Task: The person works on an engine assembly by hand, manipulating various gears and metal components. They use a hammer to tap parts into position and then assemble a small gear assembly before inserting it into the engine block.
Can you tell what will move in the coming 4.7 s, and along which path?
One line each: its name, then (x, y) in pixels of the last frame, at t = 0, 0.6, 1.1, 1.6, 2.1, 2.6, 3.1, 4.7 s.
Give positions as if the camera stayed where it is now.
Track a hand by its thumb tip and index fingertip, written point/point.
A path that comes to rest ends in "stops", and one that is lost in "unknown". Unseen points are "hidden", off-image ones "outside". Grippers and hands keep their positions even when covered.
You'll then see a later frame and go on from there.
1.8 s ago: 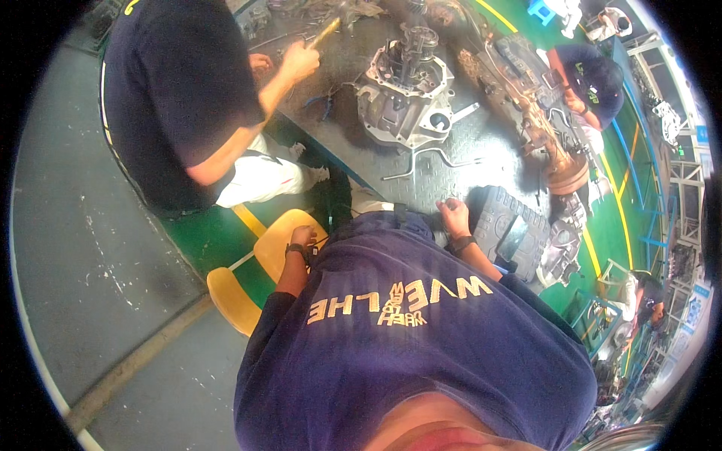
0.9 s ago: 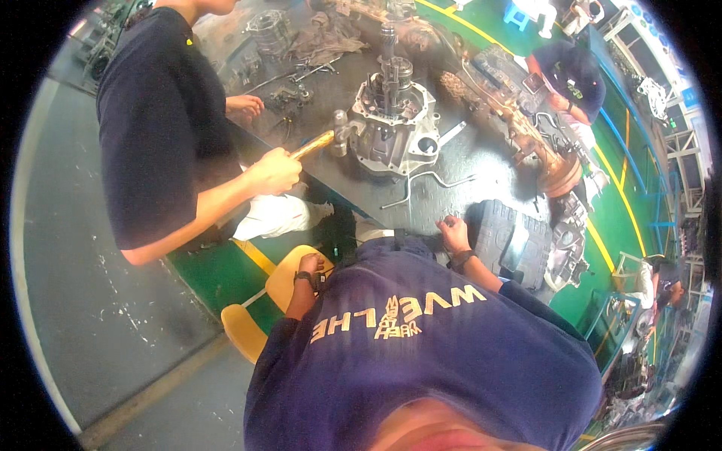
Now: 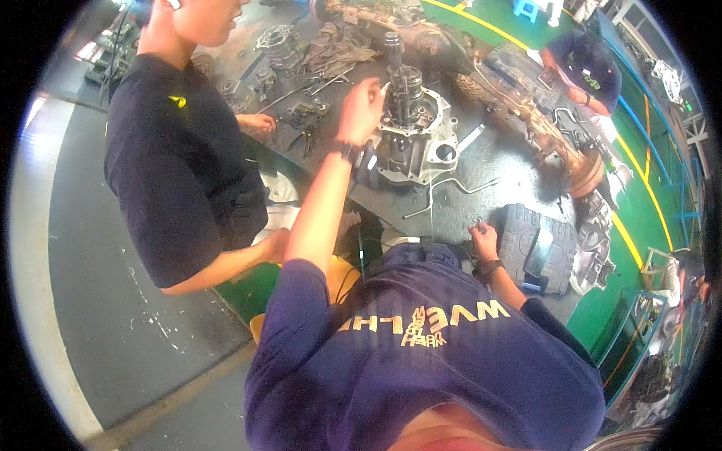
splined steel shaft with gears: (479, 228) (486, 232) (485, 234) (488, 235) (487, 240) (485, 249) (485, 246) (491, 261)
steel shift rod with fork: (327, 85) (327, 85) (327, 85) (327, 85) (327, 85) (327, 85) (327, 85) (345, 82)
left hand: (381, 93)/(376, 82) (400, 77)/(398, 72) (399, 80)/(400, 71) (387, 74)/(393, 69) (393, 74)/(394, 77) (383, 102)/(371, 98) (346, 195)/(346, 194) (347, 96)/(342, 99)
right hand: (471, 227)/(475, 232) (482, 229)/(484, 235) (477, 232)/(480, 240) (482, 231)/(485, 240) (482, 234)/(485, 243) (479, 250)/(482, 253) (480, 249)/(483, 250) (479, 277)/(491, 282)

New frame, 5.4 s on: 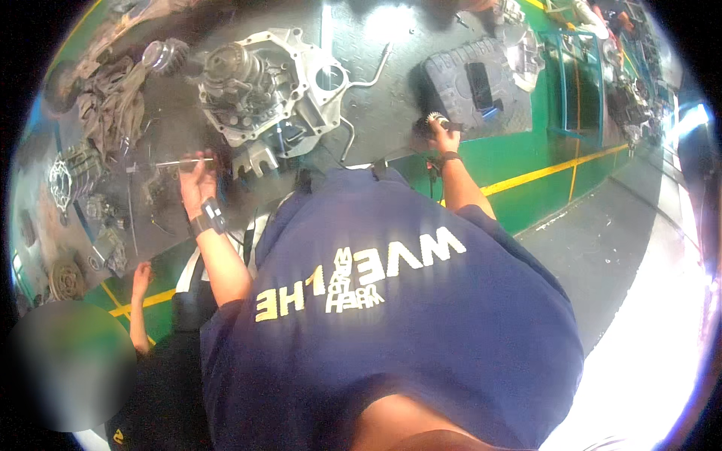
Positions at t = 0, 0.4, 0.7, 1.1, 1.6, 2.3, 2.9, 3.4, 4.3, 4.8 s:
splined steel shaft with gears: (439, 123) (427, 122) (422, 125) (431, 143) (457, 143) (504, 137) (487, 142) (476, 139) (413, 123) (395, 101)
steel shift rod with fork: (183, 162) (163, 193) (166, 191) (175, 190) (207, 157) (198, 171) (197, 175) (252, 150) (266, 197) (248, 200)
left hand: (193, 158)/(182, 151) (195, 180)/(180, 175) (197, 178)/(181, 173) (199, 180)/(183, 174) (234, 160)/(218, 149) (249, 166)/(236, 157) (241, 170)/(224, 160) (282, 171)/(274, 162) (293, 213)/(284, 207) (283, 218)/(273, 213)
right hand: (431, 120)/(440, 122) (415, 115)/(422, 121) (412, 125)/(416, 123) (428, 145)/(428, 139) (474, 152)/(451, 129) (530, 145)/(476, 107) (525, 153)/(467, 114) (487, 149)/(465, 123) (406, 132)/(411, 122) (385, 104)/(395, 103)

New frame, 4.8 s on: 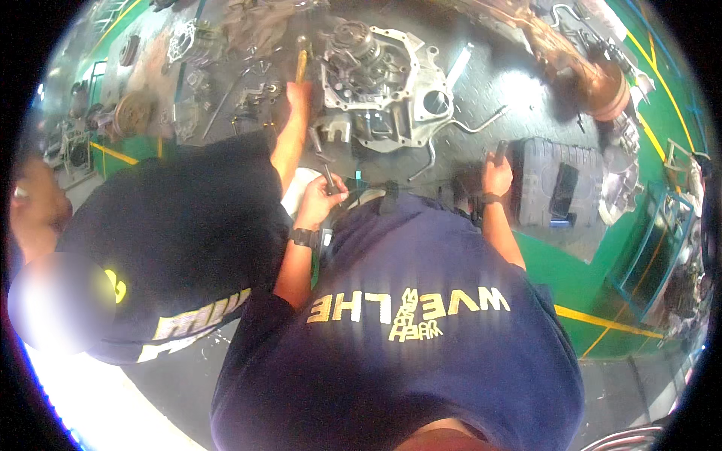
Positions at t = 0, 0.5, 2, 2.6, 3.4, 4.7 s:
splined steel shaft with gears: (498, 158) (503, 199) (514, 213) (508, 207) (502, 203) (497, 198)
steel shift rod with fork: (323, 161) (335, 166) (276, 83) (279, 88) (222, 80) (329, 10)
left hand: (344, 197)/(339, 188) (338, 195)/(336, 192) (278, 100)/(267, 99) (274, 107)/(269, 103) (280, 64)/(278, 45) (323, 39)/(322, 20)
right hand: (488, 156)/(497, 160) (504, 196)/(512, 192) (494, 246)/(503, 244) (484, 231)/(486, 230) (469, 214)/(473, 218) (490, 201)/(515, 203)

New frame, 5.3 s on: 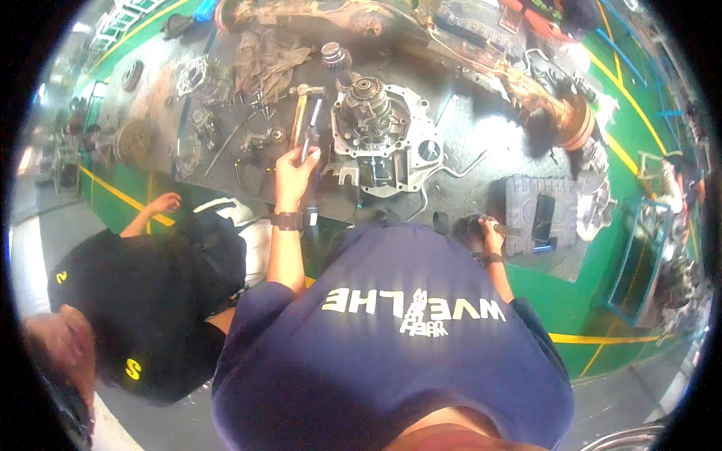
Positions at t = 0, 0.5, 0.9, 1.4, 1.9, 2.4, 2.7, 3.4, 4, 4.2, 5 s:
splined steel shaft with gears: (487, 224) (461, 107) (357, 45) (350, 56) (348, 74) stops
steel shift rod with fork: (310, 131) (297, 158) (300, 166) (305, 166) (307, 164) (296, 155) (306, 167) (292, 132) (312, 126) (314, 126) (330, 150)
left hand: (318, 153)/(318, 148) (305, 177)/(304, 174) (305, 186)/(304, 183) (308, 186)/(305, 182) (312, 184)/(312, 181) (302, 171)/(320, 159) (304, 187)/(339, 172) (303, 139)/(306, 127) (313, 128)/(318, 119) (318, 133)/(326, 124) (299, 142)/(310, 132)
right hand: (485, 219)/(490, 215) (472, 114)/(466, 102) (359, 60)/(366, 49) (348, 72)/(372, 54) (435, 136)/(443, 127) (434, 183)/(440, 175) (428, 187)/(428, 176) (401, 177)/(409, 164) (358, 172)/(362, 167) (350, 166)/(351, 164) (377, 165)/(375, 164)

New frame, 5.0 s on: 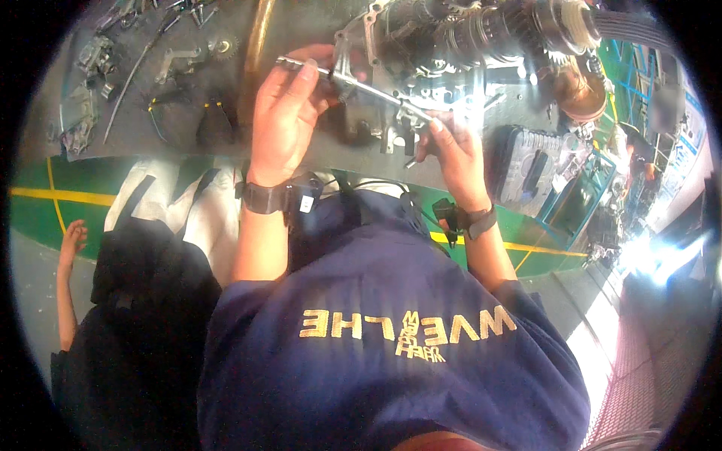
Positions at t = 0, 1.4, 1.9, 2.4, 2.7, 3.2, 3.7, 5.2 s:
steel shift rod with fork: (359, 87) (446, 99) (438, 81) (440, 81) (436, 80) (435, 80) (439, 76) (456, 74)
left hand: (306, 66)/(328, 47) (381, 80)/(385, 68) (369, 71)/(379, 58) (371, 75)/(380, 62) (374, 76)/(384, 62) (378, 75)/(387, 62) (386, 83)/(396, 70) (453, 124)/(455, 89)
right hand: (433, 125)/(422, 119) (529, 137)/(526, 122) (525, 97)/(516, 71) (517, 88)/(510, 67) (507, 79)/(505, 63) (514, 73)/(512, 69) (510, 78)/(504, 67) (513, 76)/(504, 62)

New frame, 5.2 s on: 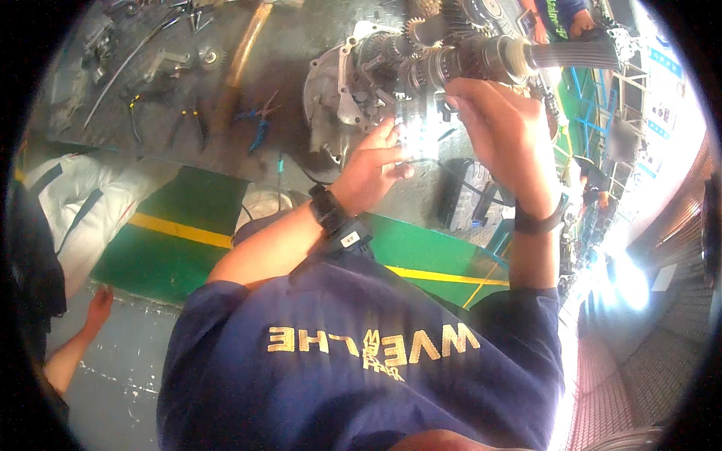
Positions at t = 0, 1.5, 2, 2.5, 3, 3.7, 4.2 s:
steel shift rod with fork: (415, 101) (429, 92) (426, 88) (419, 95) (421, 96) (412, 82) (414, 92)
left hand: (408, 149)/(413, 118) (381, 134)/(387, 118) (377, 85)/(392, 78) (378, 90)/(393, 83) (374, 90)/(390, 84) (342, 69)/(355, 56) (374, 90)/(375, 82)
right hand: (465, 105)/(458, 92) (467, 89)/(466, 77) (473, 90)/(477, 86) (468, 92)/(485, 103) (473, 96)/(491, 105) (476, 93)/(468, 82) (467, 98)/(472, 99)

